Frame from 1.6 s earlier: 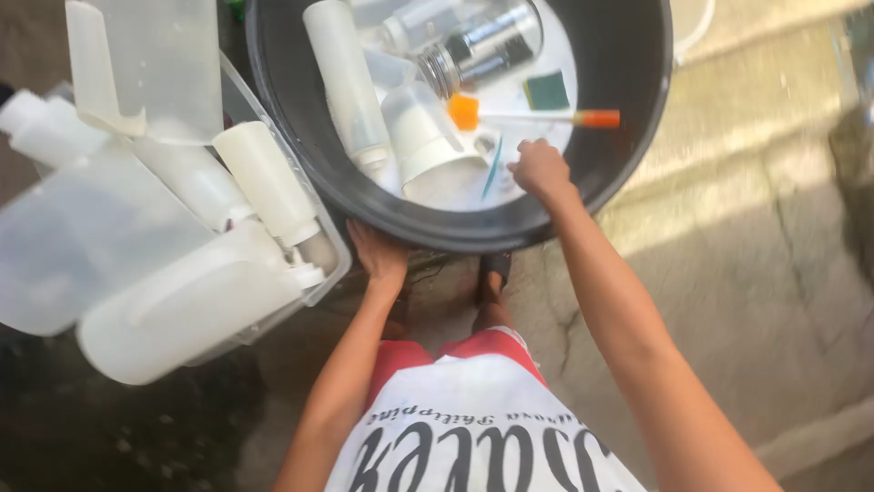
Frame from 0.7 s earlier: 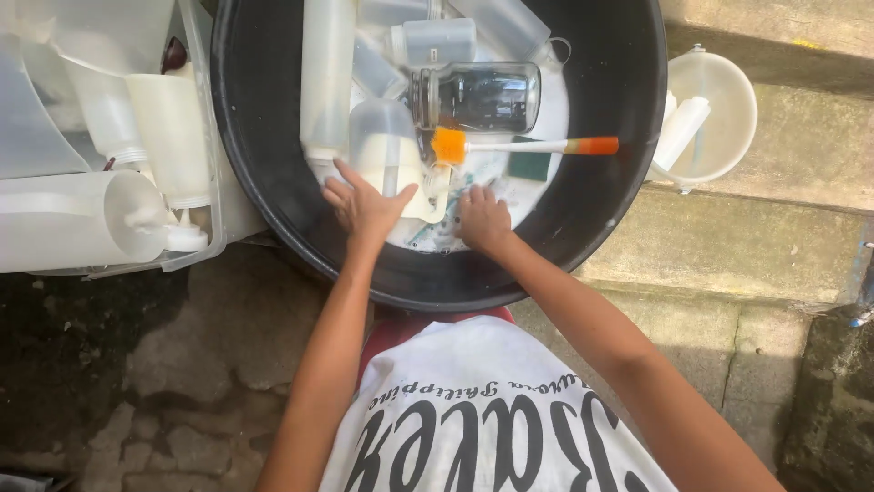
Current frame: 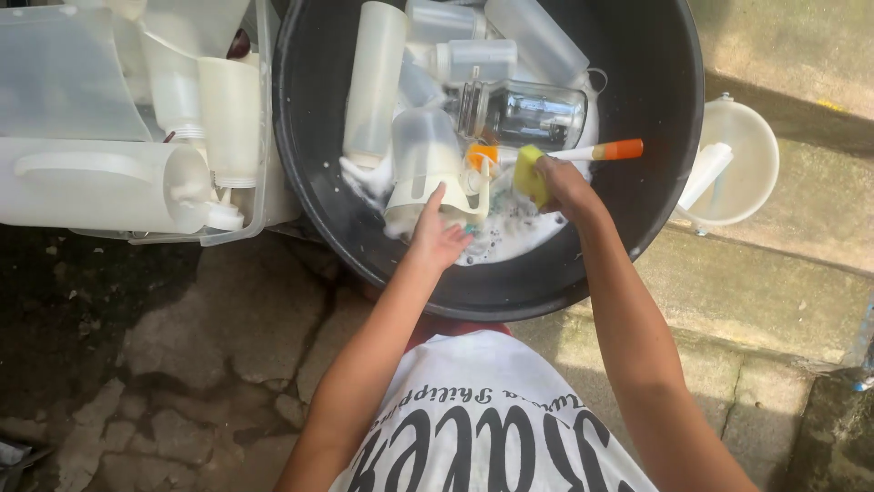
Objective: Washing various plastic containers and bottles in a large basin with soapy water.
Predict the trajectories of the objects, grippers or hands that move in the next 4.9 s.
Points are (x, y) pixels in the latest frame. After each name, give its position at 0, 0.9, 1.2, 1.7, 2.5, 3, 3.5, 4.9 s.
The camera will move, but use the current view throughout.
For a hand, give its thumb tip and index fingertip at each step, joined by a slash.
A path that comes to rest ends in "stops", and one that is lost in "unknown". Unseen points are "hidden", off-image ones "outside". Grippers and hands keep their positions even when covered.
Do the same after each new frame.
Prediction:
cream plastic pitcher with handle: (432, 195) (461, 174) (475, 199) (457, 229) stops
yellow and green sponge: (531, 175) (498, 88) (512, 133) (408, 132) (348, 60) (365, 59) (367, 69) (371, 73)
left hand: (437, 192)/(438, 213) (438, 175)/(436, 164) (454, 210)/(445, 188) (406, 117)/(404, 109) (341, 70)/(358, 59) (327, 68)/(376, 57) (334, 71)/(384, 61) (397, 89)/(386, 69)
right hand: (535, 164)/(529, 177) (475, 118)/(488, 107) (497, 134)/(510, 126) (440, 72)/(430, 65) outside outside outside outside

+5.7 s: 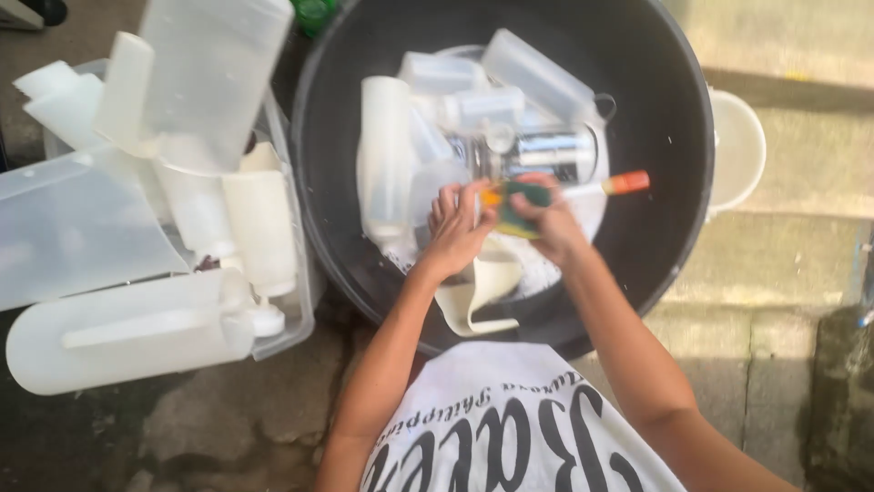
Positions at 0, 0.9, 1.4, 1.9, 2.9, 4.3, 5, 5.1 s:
cream plastic pitcher with handle: (478, 280) (516, 202) (543, 231) (525, 207) (551, 208) (508, 232) (504, 230) (514, 225)
yellow and green sponge: (519, 208) (618, 259) (586, 221) (546, 173) hidden (513, 204) (503, 209) (502, 210)
left hand: (495, 213)/(481, 183) (508, 256)/(509, 228) (495, 197)/(525, 185) (524, 233)/(523, 219) (520, 236)/(523, 182) (468, 208)/(486, 209) (487, 222)/(493, 201) (490, 235)/(492, 189)
right hand: (515, 200)/(521, 182) (607, 246)/(618, 240) (552, 216)/(554, 190) (550, 184)/(546, 165) (540, 213)/(533, 192) (541, 189)/(548, 168) (510, 238)/(526, 234) (515, 250)/(531, 252)

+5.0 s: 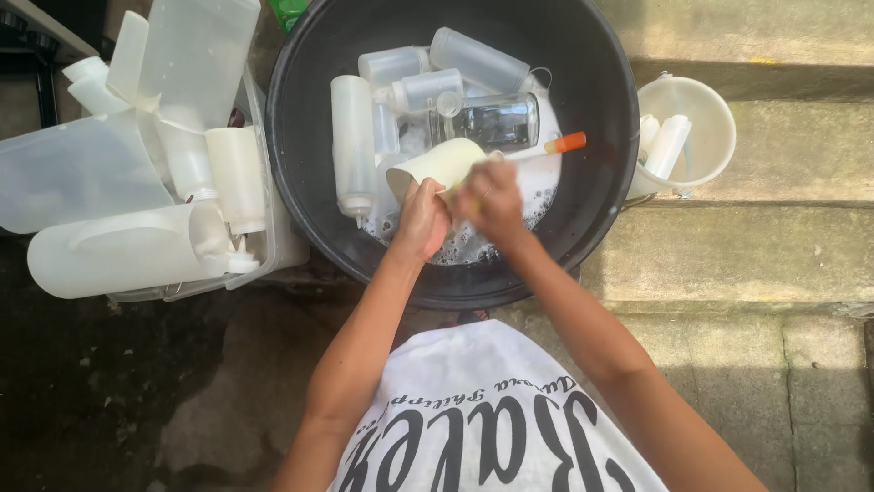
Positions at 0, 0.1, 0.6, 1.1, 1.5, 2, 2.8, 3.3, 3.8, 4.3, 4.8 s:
cream plastic pitcher with handle: (437, 171) (441, 162) (459, 168) (451, 170) (458, 184) (431, 171) (417, 154) (412, 155) (430, 174) (431, 150) (446, 155)
yellow and green sponge: (440, 160) (438, 160) (428, 160) (417, 170) (432, 106) (486, 148) (464, 160) (446, 134) (494, 158) (489, 161) (464, 128)
left hand: (440, 185)/(446, 170) (442, 193)/(442, 159) (448, 213)/(452, 187) (433, 214)/(432, 200) (439, 218)/(439, 202) (411, 180)/(416, 166) (394, 169)/(399, 154) (399, 172)/(405, 161) (408, 188)/(411, 178) (416, 170)/(419, 159) (441, 181)/(438, 170)
right hand: (459, 193)/(469, 185) (462, 200)/(473, 198) (428, 167)/(432, 144) (421, 181)/(423, 166) (431, 115)/(436, 106) (478, 143)/(487, 137) (474, 138)/(479, 134) (468, 130)/(470, 126) (506, 152)/(498, 133) (500, 162)/(499, 129) (472, 115)/(472, 103)

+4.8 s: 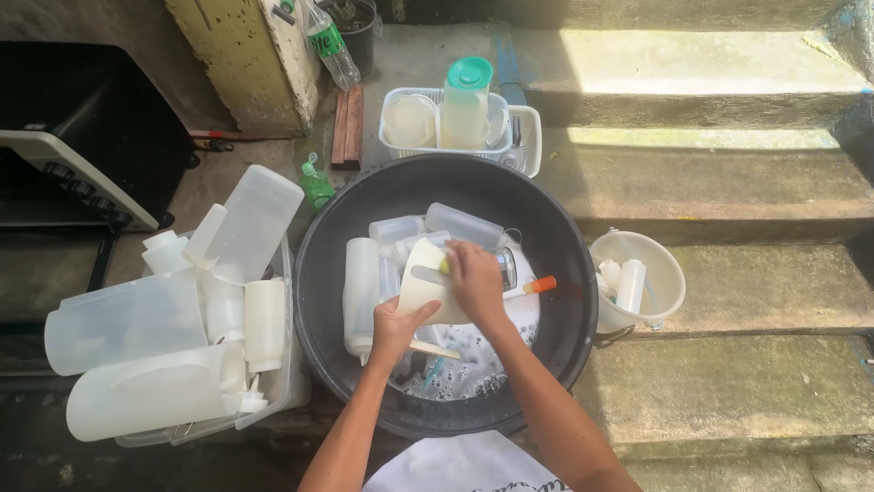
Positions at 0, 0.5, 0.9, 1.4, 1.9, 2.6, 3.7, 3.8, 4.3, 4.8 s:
cream plastic pitcher with handle: (434, 284) (428, 276) (419, 259) (406, 261) (422, 279) (460, 315) (433, 250) (425, 256) (434, 251) (409, 260)
yellow and green sponge: (447, 264) (449, 241) (464, 251) (481, 263) (498, 274) (504, 303) (479, 241) (451, 259) (429, 243) hidden
left hand: (432, 304)/(429, 297) (447, 310)/(438, 298) (430, 321)/(414, 294) (371, 253)/(398, 242) (397, 254)/(407, 253) (436, 311)/(458, 306) (392, 235)/(424, 227) (381, 240)/(411, 228) (381, 239)/(413, 232) (364, 243)/(388, 232)
right hand: (452, 254)/(452, 247) (447, 248)/(451, 232) (439, 242)/(463, 233) (433, 259)/(455, 270) (482, 280)/(513, 268) (488, 315)/(506, 282) (452, 258)/(476, 247) (452, 272)/(470, 255) (407, 272)/(405, 256) (402, 288)/(399, 291)

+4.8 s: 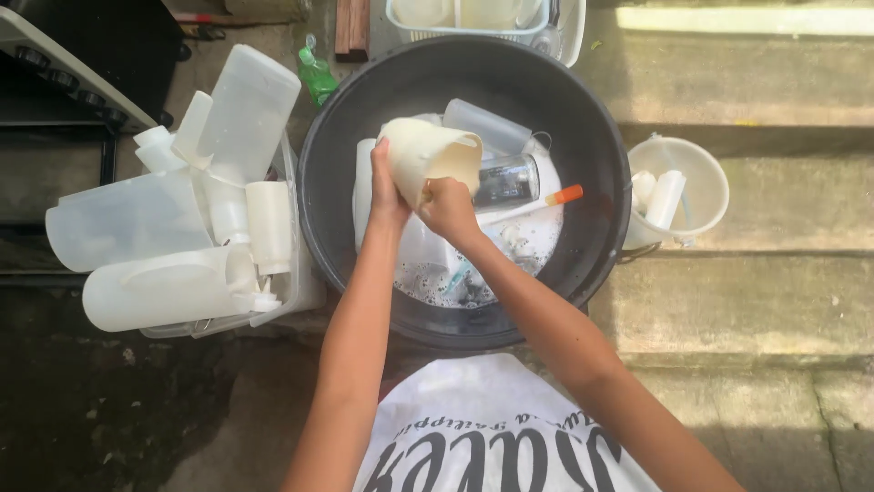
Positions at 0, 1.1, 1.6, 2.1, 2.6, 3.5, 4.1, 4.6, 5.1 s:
cream plastic pitcher with handle: (432, 160) (498, 201) (469, 156) (439, 175) (433, 175) (458, 173) (438, 158) (417, 167) (429, 165)
yellow and green sponge: hidden (612, 195) (506, 200) (403, 171) (395, 170) (406, 175) (413, 179) (409, 210) (393, 177)
left hand: (380, 139)/(407, 127) (459, 175)/(489, 169) (453, 143)/(430, 113) (397, 172)/(413, 154) (396, 179)/(405, 164) (394, 180)/(422, 170) (391, 157)/(419, 154) (416, 191)/(418, 170) (397, 183)/(416, 168)
right hand: (423, 192)/(420, 195) (617, 202)/(616, 191) (503, 211)/(508, 198) (409, 193)/(410, 193) (414, 194)/(405, 170) (390, 182)/(422, 174) (426, 200)/(419, 179) (418, 227)/(401, 195) (407, 188)/(402, 171)

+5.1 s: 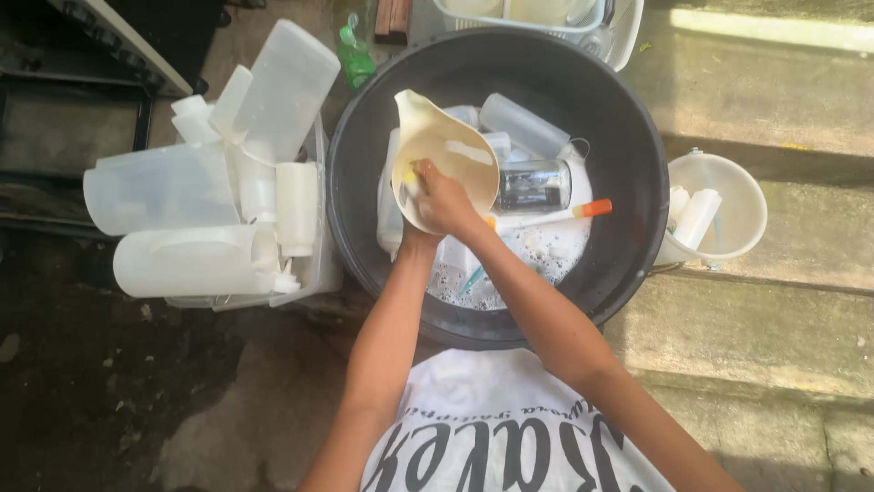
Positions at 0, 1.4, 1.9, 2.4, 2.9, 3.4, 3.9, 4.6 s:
cream plastic pitcher with handle: (445, 164) (444, 166) (436, 158) (416, 161) (445, 166) (453, 221) (444, 204) (459, 187)
yellow and green sponge: (408, 174) (403, 173) (422, 182) (463, 174) (449, 185) (444, 166) (462, 188) hidden
left hand: (411, 179)/(432, 165) (427, 184)/(430, 172) (423, 150)/(424, 143) (381, 153)/(368, 144) (456, 165)/(430, 117) (428, 139)/(457, 148) (434, 134)/(465, 156) (421, 171)/(429, 117)
right hand: (421, 186)/(417, 168) (406, 189)/(409, 168) (423, 184)/(424, 174) (442, 179)/(449, 170) (437, 201)/(448, 167) (481, 189)/(455, 172) (466, 221)/(459, 215) (430, 187)/(438, 179)

